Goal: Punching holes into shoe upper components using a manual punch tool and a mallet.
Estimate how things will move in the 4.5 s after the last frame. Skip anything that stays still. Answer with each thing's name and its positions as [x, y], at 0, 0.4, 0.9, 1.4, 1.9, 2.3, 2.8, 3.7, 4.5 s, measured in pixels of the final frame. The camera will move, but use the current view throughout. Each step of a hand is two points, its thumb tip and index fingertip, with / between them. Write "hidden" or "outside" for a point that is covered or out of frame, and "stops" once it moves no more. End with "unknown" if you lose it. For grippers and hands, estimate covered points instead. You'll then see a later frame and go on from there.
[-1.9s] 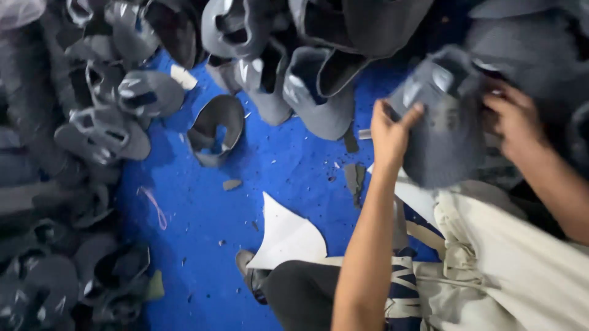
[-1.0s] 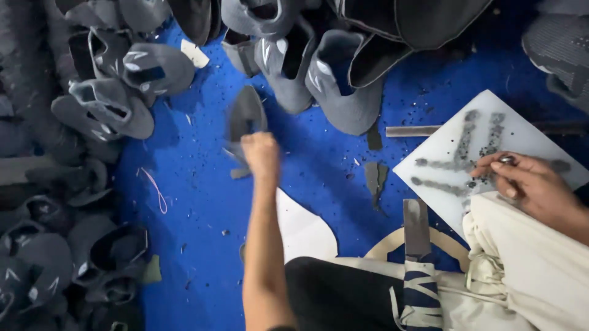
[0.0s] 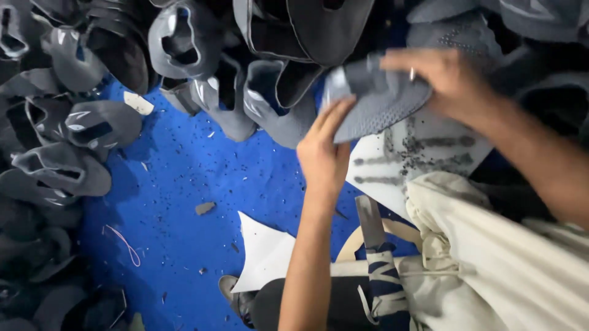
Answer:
metal hole punch: [411, 74] [420, 100] [428, 124] [408, 128] [407, 153] [410, 124] [417, 110] [412, 103] hidden
flat metal bar mallet with wrapped handle: [380, 257] [380, 257] [380, 257] [374, 258] [391, 223] [354, 231] [378, 201] [326, 288] [394, 161]
gray shoe upper: [377, 97] [402, 141] stops
left hand: [355, 141]/[356, 109] [378, 191]/[395, 165] [405, 229]/[401, 193] [395, 286]/[358, 250] [409, 232]/[387, 221] [400, 248]/[375, 242] [405, 233]/[382, 224] [405, 228]/[379, 222] [405, 202]/[384, 191]
right hand: [408, 100]/[387, 75] [453, 158]/[423, 134] [432, 144]/[422, 123] [403, 133]/[398, 135] [408, 150]/[393, 142] [406, 120]/[402, 125] [406, 126]/[403, 126] [404, 104]/[398, 108] [407, 102]/[401, 100]

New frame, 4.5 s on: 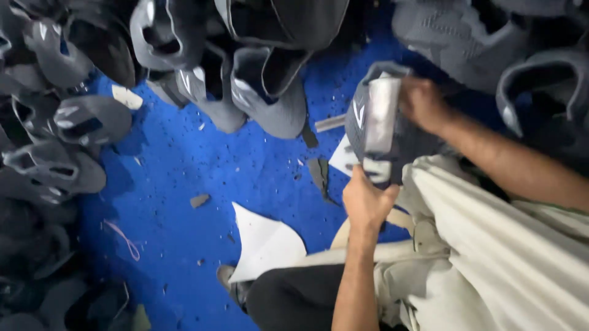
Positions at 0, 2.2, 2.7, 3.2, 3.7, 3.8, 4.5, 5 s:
metal hole punch: hidden [381, 87] [381, 71] [435, 59] [435, 62] [443, 74] [420, 107] [407, 142]
flat metal bar mallet with wrapped handle: [379, 147] hidden [246, 278] [355, 239] [357, 248] stops
gray shoe upper: [391, 124] [391, 124] [391, 124] [391, 124] [380, 91] [383, 111] hidden hidden
gray shoe upper: [269, 95] [269, 95] [269, 95] [269, 95] [269, 95] [269, 95] [265, 94] [366, 178]
right hand: [395, 86]/[389, 83] [375, 82]/[371, 89] [374, 67]/[372, 72] [415, 74]/[407, 73] [424, 73]/[422, 64] [429, 73]/[421, 70] [410, 114]/[398, 115] [390, 154]/[384, 128]

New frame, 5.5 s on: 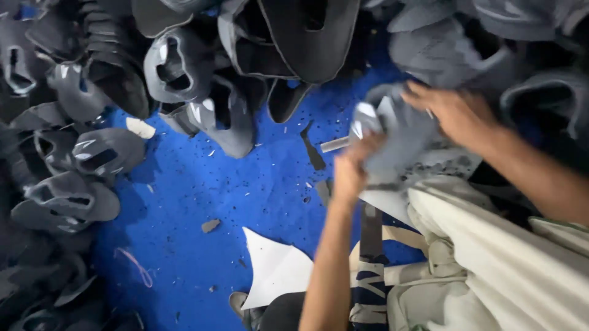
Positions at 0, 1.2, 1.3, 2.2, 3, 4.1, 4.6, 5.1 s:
metal hole punch: [430, 113] [400, 129] [396, 134] [406, 126] [408, 107] hidden [379, 132] [382, 119]
flat metal bar mallet with wrapped handle: [371, 271] [363, 263] [349, 250] [360, 323] [384, 191] [386, 168] outside [327, 225]
gray shoe upper: [394, 129] [395, 143] stops
left hand: [363, 161]/[381, 135] [391, 298]/[358, 266] [394, 296]/[349, 257] [406, 251]/[374, 251] [411, 217]/[386, 210] [403, 201]/[380, 193] [385, 288]/[347, 282] [384, 240]/[364, 237]
right hand: [435, 114]/[404, 95] [398, 134]/[392, 136] [400, 141]/[390, 142] [400, 129]/[395, 130] [399, 111]/[393, 110] [397, 99]/[391, 99] [373, 138]/[369, 142] [374, 126]/[372, 130]

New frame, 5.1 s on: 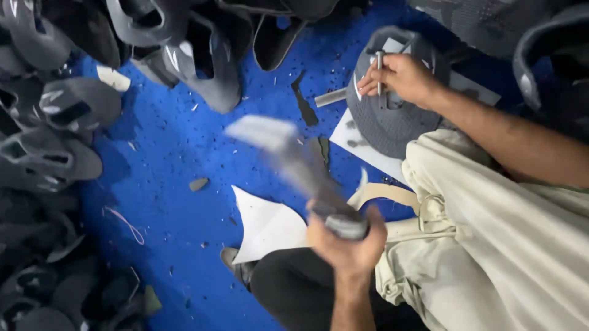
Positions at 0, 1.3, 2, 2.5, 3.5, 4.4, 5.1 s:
metal hole punch: [379, 74] hidden [403, 40] [438, 31] [406, 108] hidden [434, 139]
flat metal bar mallet with wrapped handle: [313, 188] [368, 146] [357, 196] [360, 226] stops
gray shoe upper: [394, 94] [394, 94] [394, 94] [382, 79] hidden hidden hidden
gray shoe upper: [204, 67] [204, 67] [204, 67] [204, 67] [268, 116] [380, 26] [396, 94]
left hand: [375, 205]/[353, 201] [380, 178]/[357, 174] [377, 216]/[356, 208] [359, 81]/[339, 84] [282, 114]/[259, 105] [345, 79]/[355, 35] [398, 170]/[405, 139]
right hand: [371, 82]/[368, 86] [379, 81]/[370, 77] [396, 44]/[387, 49] [430, 50]/[430, 40] [395, 125]/[385, 98] [414, 8]/outside [436, 135]/[415, 109]

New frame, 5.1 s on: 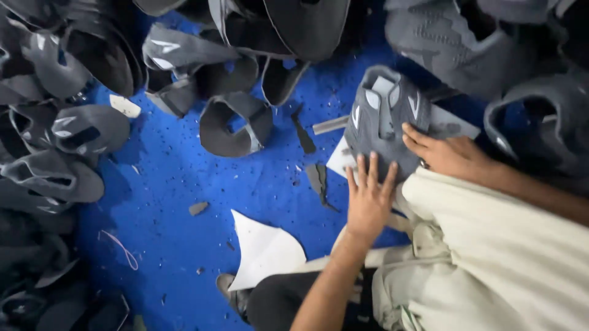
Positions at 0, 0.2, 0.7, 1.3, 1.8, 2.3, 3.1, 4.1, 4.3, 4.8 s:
metal hole punch: [424, 165] [422, 104] [393, 116] [406, 95] [400, 105] [395, 116] [398, 70] [373, 112] [374, 133] [374, 104]
flat metal bar mallet with wrapped handle: [363, 290] [359, 276] [351, 239] [365, 193] [386, 165] [379, 195] [346, 179] [306, 312] [349, 239] [293, 301]
left hand: [391, 193]/[397, 164] [389, 218]/[381, 188] [376, 269]/[344, 240] [395, 218]/[373, 214] [395, 201]/[373, 190] [390, 205]/[370, 202] [385, 201]/[364, 199] [368, 255]/[328, 246] [367, 216]/[354, 211] [372, 244]/[334, 239]
right hand: [426, 161]/[405, 137] [414, 120]/[406, 112] [390, 117]/[387, 121] [399, 106]/[393, 106] [394, 119]/[382, 115] [393, 110]/[386, 113] [396, 67]/[390, 74] [367, 116]/[363, 120] [375, 128]/[364, 125] [371, 107]/[365, 113]

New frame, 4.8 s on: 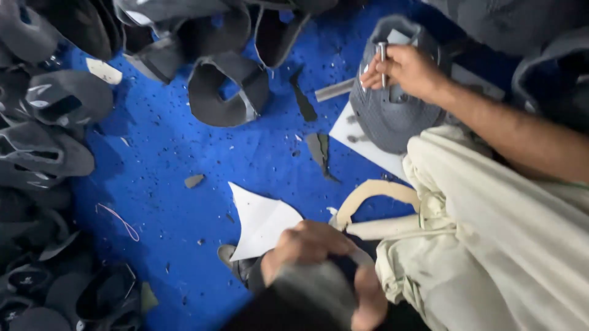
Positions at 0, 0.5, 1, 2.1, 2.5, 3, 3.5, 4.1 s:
metal hole punch: [382, 65] [381, 50] [391, 35] [427, 13] [449, 33] [445, 59] hidden hidden
flat metal bar mallet with wrapped handle: [294, 299] [318, 169] [334, 152] [349, 200] [359, 226] stops
gray shoe upper: [398, 85] [398, 85] [398, 85] [398, 85] [393, 73] hidden hidden hidden
gray shoe upper: [227, 88] [227, 88] [227, 88] [227, 88] [227, 88] [227, 88] [397, 111] [402, 55]
left hand: [383, 233]/[340, 227] [381, 191]/[353, 188] [377, 181]/[355, 177] [373, 222]/[347, 212] [370, 71]/[345, 72] [221, 95]/[166, 97] [378, 183]/[380, 160] [355, 96]/[371, 58]
right hand: [378, 69]/[371, 76] [375, 54]/[370, 60] [381, 46]/[378, 50] [419, 22]/[407, 27] [435, 26]/[431, 14] [435, 46]/[421, 54] [424, 108]/[410, 104] [443, 36]/[409, 8]

